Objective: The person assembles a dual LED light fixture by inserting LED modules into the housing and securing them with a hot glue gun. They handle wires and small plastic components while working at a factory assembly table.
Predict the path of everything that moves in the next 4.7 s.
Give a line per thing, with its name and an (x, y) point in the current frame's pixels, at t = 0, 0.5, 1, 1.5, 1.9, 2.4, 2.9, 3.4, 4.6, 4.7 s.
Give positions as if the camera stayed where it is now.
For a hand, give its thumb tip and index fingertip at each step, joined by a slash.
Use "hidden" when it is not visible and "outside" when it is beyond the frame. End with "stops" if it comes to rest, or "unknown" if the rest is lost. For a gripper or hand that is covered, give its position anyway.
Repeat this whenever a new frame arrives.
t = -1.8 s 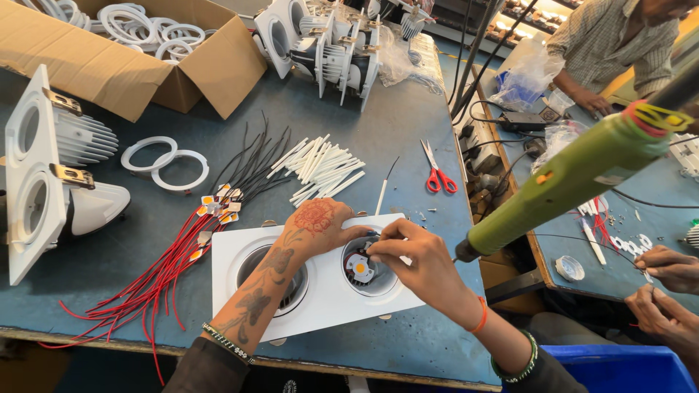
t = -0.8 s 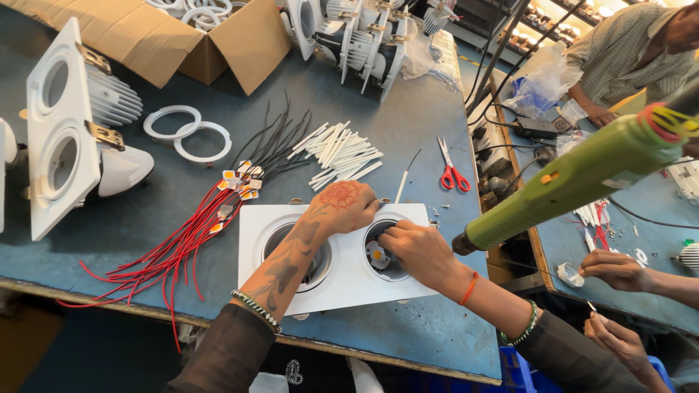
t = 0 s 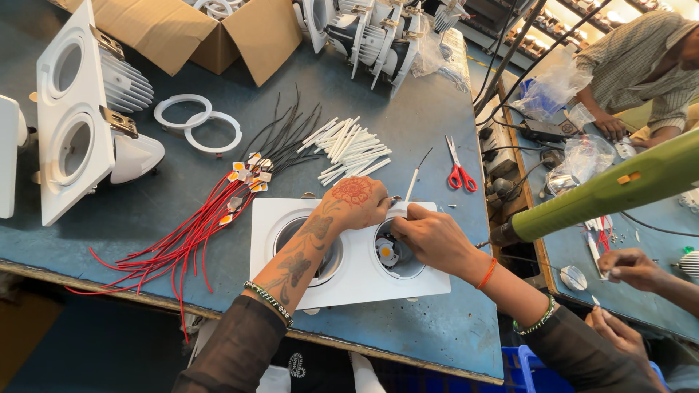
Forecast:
green electric screwdriver: (612, 188) (612, 188) (612, 188) (612, 188) (612, 188) (612, 188) (612, 188) (610, 189) (542, 200) (534, 202)
LED module with white holder and sleeved wire: (387, 252) (387, 252) (388, 252) (389, 253) (388, 255) (388, 254) (398, 262) stops
left hand: (387, 201)/(372, 210) (388, 201)/(372, 213) (390, 201)/(372, 212) (391, 202)/(373, 212) (390, 204)/(372, 209) (390, 203)/(376, 206) (390, 207)/(378, 209) (391, 208)/(381, 211) (398, 217)/(380, 222) (398, 217)/(378, 223)
right hand: (399, 238)/(399, 233) (403, 240)/(398, 238) (406, 243)/(401, 241) (405, 244)/(399, 244) (408, 247)/(404, 245) (407, 246)/(400, 244) (416, 258)/(403, 246) (593, 212)/(614, 184) (566, 225)/(500, 191) (555, 229)/(493, 195)

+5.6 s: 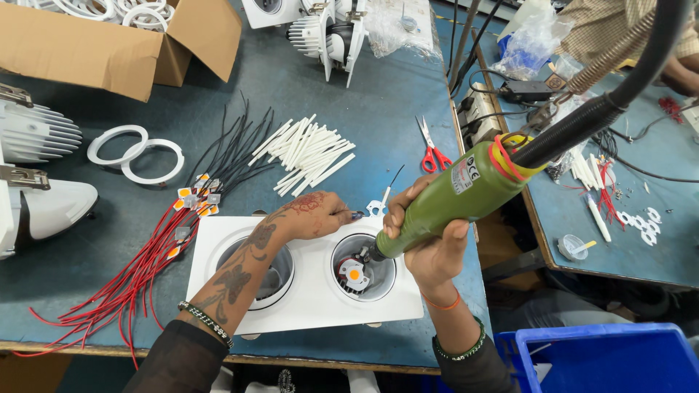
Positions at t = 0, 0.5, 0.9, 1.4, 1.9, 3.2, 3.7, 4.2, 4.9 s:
green electric screwdriver: (454, 199) (449, 203) (448, 204) (442, 206) (466, 198) (449, 199) (444, 199) (441, 195) (478, 189)
right hand: (468, 231)/(416, 195) (460, 235)/(414, 200) (461, 239)/(413, 202) (452, 239)/(406, 203) (486, 237)/(427, 195) (463, 235)/(410, 196) (462, 236)/(406, 198) (458, 231)/(405, 195) (505, 223)/(435, 186)

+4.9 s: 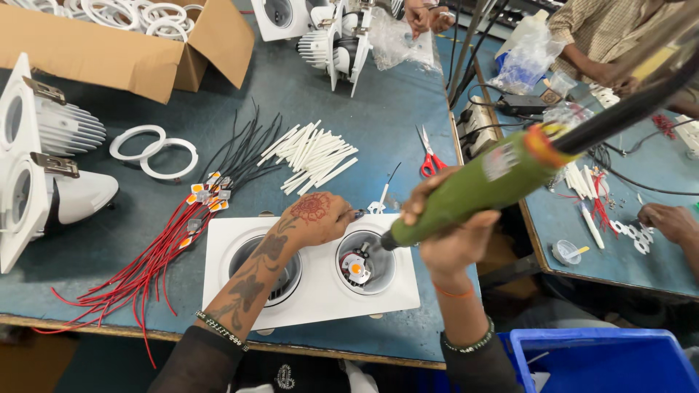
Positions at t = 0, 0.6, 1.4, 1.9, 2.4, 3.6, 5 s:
white dual light fixture housing: (313, 271) (315, 280) (366, 294) (374, 296) (374, 301) (363, 295) (379, 296)
green electric screwdriver: (475, 188) (624, 184) (472, 187) stops
LED module with white holder and sleeved wire: (355, 269) (355, 269) (409, 290) (412, 300) (410, 310) (394, 325) (410, 323)
left hand: (354, 215)/(343, 222) (362, 227)/(353, 230) (425, 273)/(413, 252) (269, 277)/(252, 258) (275, 279)/(276, 279) (266, 269)/(269, 259) (280, 297)/(278, 283)
right hand: (500, 219)/(436, 187) (489, 257)/(503, 250) (479, 245)/(501, 244) (406, 284)/(422, 256) (410, 287)/(423, 268) (418, 279)/(420, 275) (443, 288)/(444, 256)

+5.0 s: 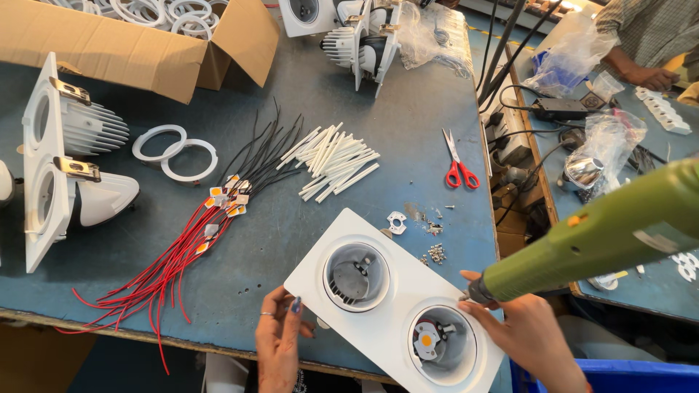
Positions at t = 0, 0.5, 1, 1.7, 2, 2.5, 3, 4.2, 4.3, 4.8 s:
white dual light fixture housing: (395, 310) (386, 304) (393, 329) (399, 375) (397, 367) (380, 322) (388, 301) (384, 295) stops
LED module with white holder and sleeved wire: (426, 341) (418, 342) (424, 354) (430, 365) (427, 362) (422, 345) hidden (410, 332) stops
LED chip with red and black wires: (211, 230) (211, 230) (211, 230) (211, 230) (211, 230) (211, 230) (211, 230) (211, 230) (209, 211) (231, 198)
left hand: (296, 303)/(294, 287) (344, 307)/(297, 272) (347, 314)/(291, 272) outside (276, 352)/(283, 346) outside (193, 300)/(196, 288) (185, 205)/(175, 194) (198, 215)/(190, 210) (239, 192)/(234, 185)
right hand: (463, 308)/(466, 274) (488, 337)/(496, 324) (429, 319)/(435, 297) (423, 331)/(426, 310) (424, 329)/(427, 308) (422, 301)/(423, 283) (429, 295)/(435, 281) (480, 255)/(483, 244) (481, 254)/(490, 249) (586, 279)/(593, 277)

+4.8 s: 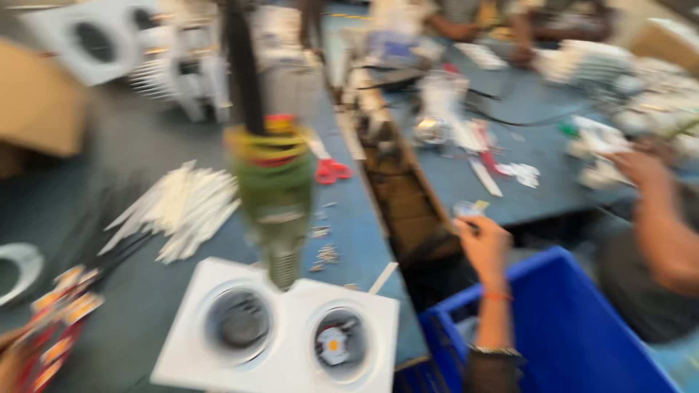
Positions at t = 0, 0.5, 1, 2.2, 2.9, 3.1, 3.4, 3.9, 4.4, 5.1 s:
LED chip with red and black wires: (44, 322) (4, 358) (42, 315) outside (119, 274) (131, 256) (119, 252) (120, 264) (51, 302) outside
white plastic LED holder: (270, 251) (270, 251) (270, 251) (266, 237) (149, 242) (119, 249) (107, 252) (108, 267) (41, 305) outside
left hand: (55, 308)/(49, 300) outside (37, 328)/(48, 306) (8, 358)/(14, 344) (117, 291)/(121, 274) (134, 268)/(140, 254) (122, 261)/(127, 253) (122, 277)/(134, 267) (56, 314)/(66, 294) outside
right hand: (455, 220)/(461, 216) (418, 216)/(420, 212) (249, 238)/(230, 212) (270, 249)/(259, 229) (172, 217)/(159, 217) (159, 225)/(144, 223) (154, 243)/(144, 236) (149, 258)/(140, 249) (212, 194)/(202, 186) outside/(162, 383)

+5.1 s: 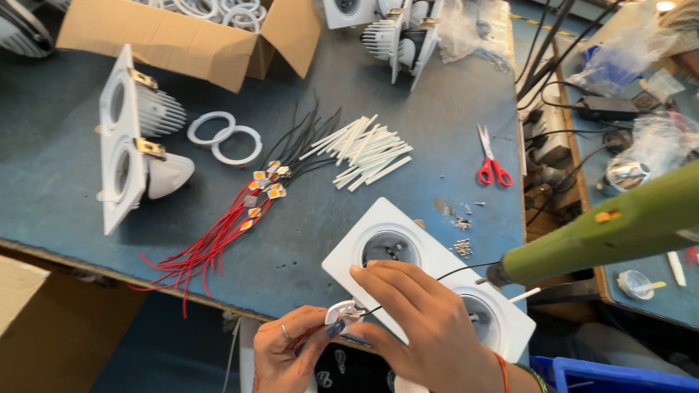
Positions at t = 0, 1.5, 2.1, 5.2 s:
LED chip with red and black wires: (348, 314) (354, 306) (360, 300) hidden
white plastic LED holder: (344, 313) (355, 304) (360, 297) hidden
small yellow applicator stick: (651, 286) (651, 286) (651, 286) (628, 302)
left hand: (332, 329)/(335, 316) (343, 316)/(350, 301) (349, 309)/(351, 304) unknown
right hand: (362, 334)/(366, 282) (365, 309)/(361, 297) (371, 299)/(366, 298) (651, 298)/(651, 297)

